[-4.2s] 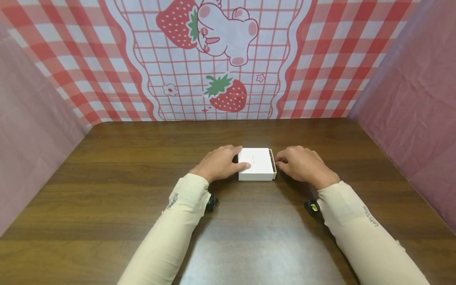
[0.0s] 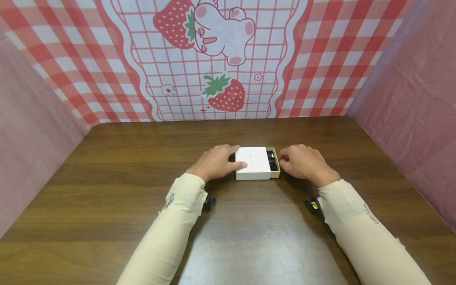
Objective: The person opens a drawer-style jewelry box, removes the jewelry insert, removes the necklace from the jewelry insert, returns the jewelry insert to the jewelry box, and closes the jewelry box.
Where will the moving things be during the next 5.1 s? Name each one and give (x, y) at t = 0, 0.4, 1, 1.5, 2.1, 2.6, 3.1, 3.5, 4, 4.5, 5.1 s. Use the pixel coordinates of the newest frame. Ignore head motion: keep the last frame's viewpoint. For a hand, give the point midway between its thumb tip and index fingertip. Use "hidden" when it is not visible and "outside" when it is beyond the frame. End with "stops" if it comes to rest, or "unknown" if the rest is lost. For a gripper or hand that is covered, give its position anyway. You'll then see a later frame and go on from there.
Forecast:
right hand: (284, 162) (284, 162) (284, 162) (283, 162) (283, 162) (284, 162) (284, 162) (286, 162) (289, 162) (292, 161) (294, 161)

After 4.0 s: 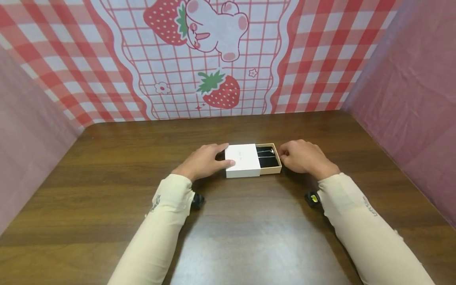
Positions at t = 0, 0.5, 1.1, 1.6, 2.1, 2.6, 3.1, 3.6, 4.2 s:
right hand: (285, 158) (288, 157) (291, 157) (292, 158) (294, 159) (295, 158) (296, 155) (291, 150) (286, 148)

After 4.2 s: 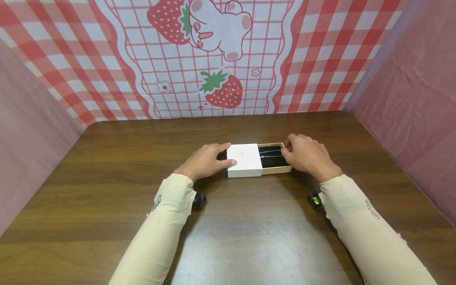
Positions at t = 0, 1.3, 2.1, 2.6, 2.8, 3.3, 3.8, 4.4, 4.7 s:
right hand: (288, 148) (274, 153) (271, 156) (271, 158) (272, 158) (273, 158) (274, 157) (274, 155) (274, 153)

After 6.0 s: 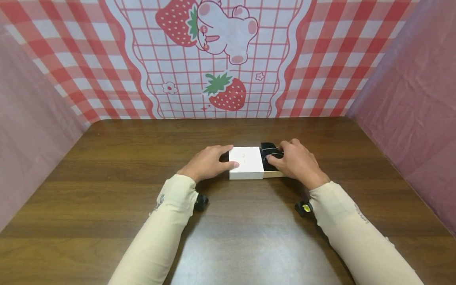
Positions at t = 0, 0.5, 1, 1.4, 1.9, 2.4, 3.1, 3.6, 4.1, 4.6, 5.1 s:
black jewelry insert with necklace: (273, 153) (273, 152) (272, 150) (273, 149) (271, 148) (269, 147) (267, 150) (266, 151) stops
right hand: (278, 153) (277, 154) (277, 151) (278, 150) (276, 148) (272, 147) (269, 149) (269, 150) (267, 151) stops

